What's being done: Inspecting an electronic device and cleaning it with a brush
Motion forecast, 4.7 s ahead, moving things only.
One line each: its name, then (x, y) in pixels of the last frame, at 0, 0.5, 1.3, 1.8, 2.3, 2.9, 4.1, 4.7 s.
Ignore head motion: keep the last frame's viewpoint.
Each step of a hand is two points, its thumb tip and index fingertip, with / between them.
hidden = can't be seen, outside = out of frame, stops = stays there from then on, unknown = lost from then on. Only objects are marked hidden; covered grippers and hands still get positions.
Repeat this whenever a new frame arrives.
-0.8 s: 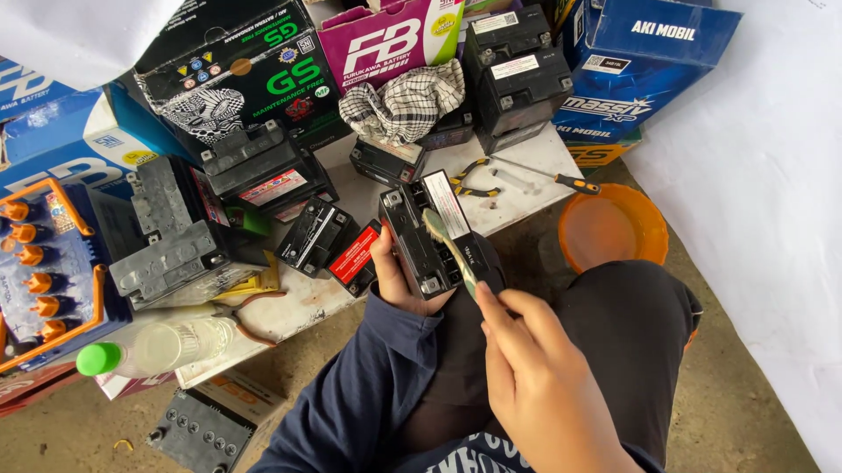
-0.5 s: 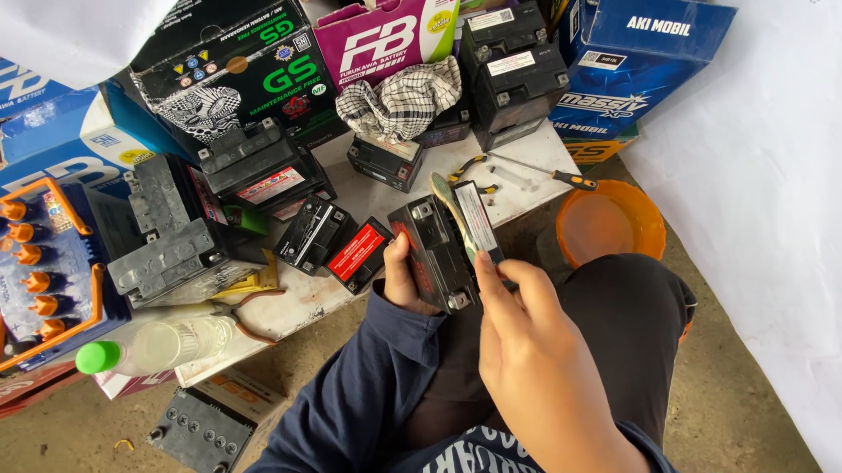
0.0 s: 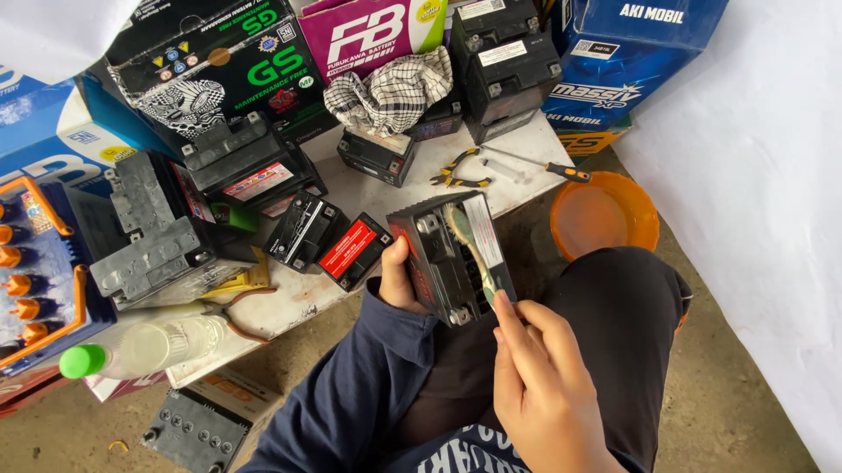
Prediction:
small black battery with white label: (451, 258) (441, 244) (442, 230) (433, 227) (441, 224) (435, 223) (427, 220) (424, 246)
cream and green toothbrush: (478, 256) (472, 271) (473, 254) (475, 232) (475, 260) (480, 278) (478, 290) (558, 295)
left hand: (402, 243)/(430, 226) (389, 234)/(425, 219) (392, 228)/(426, 210) (384, 226)/(414, 207) (389, 225)/(424, 208) (386, 220)/(421, 202) (379, 220)/(411, 197) (372, 237)/(442, 206)
right hand: (501, 337)/(498, 300) (502, 356)/(495, 317) (503, 333)/(495, 292) (495, 308)/(492, 267) (501, 340)/(496, 301) (507, 365)/(502, 322) (515, 376)/(504, 335) (561, 362)/(570, 328)

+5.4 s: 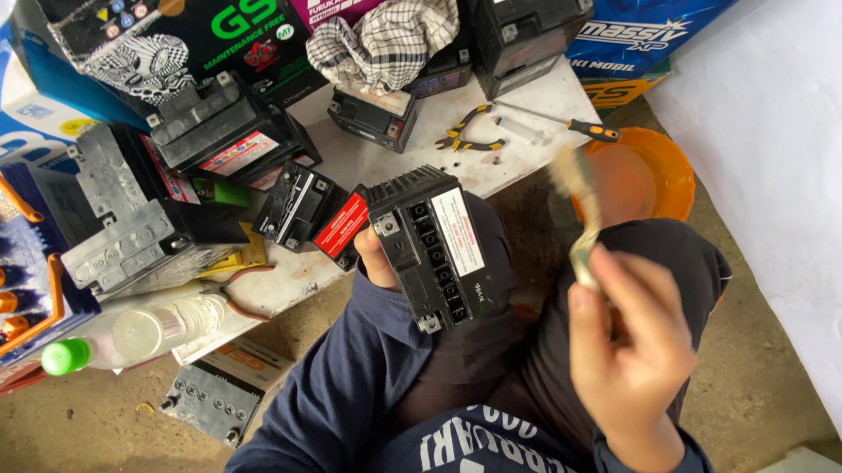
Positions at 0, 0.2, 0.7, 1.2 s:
small black battery with white label: (433, 252) (431, 254) (417, 244) (412, 232)
cream and green toothbrush: (588, 217) (582, 176) (531, 169) (369, 137)
left hand: (368, 223)/(443, 194) (364, 223)/(435, 196) (369, 216)/(432, 198) (352, 208)/(435, 186)
right hand: (578, 289)/(594, 254) (570, 251)/(583, 214) (538, 224)/(541, 194) (402, 150)/(380, 137)

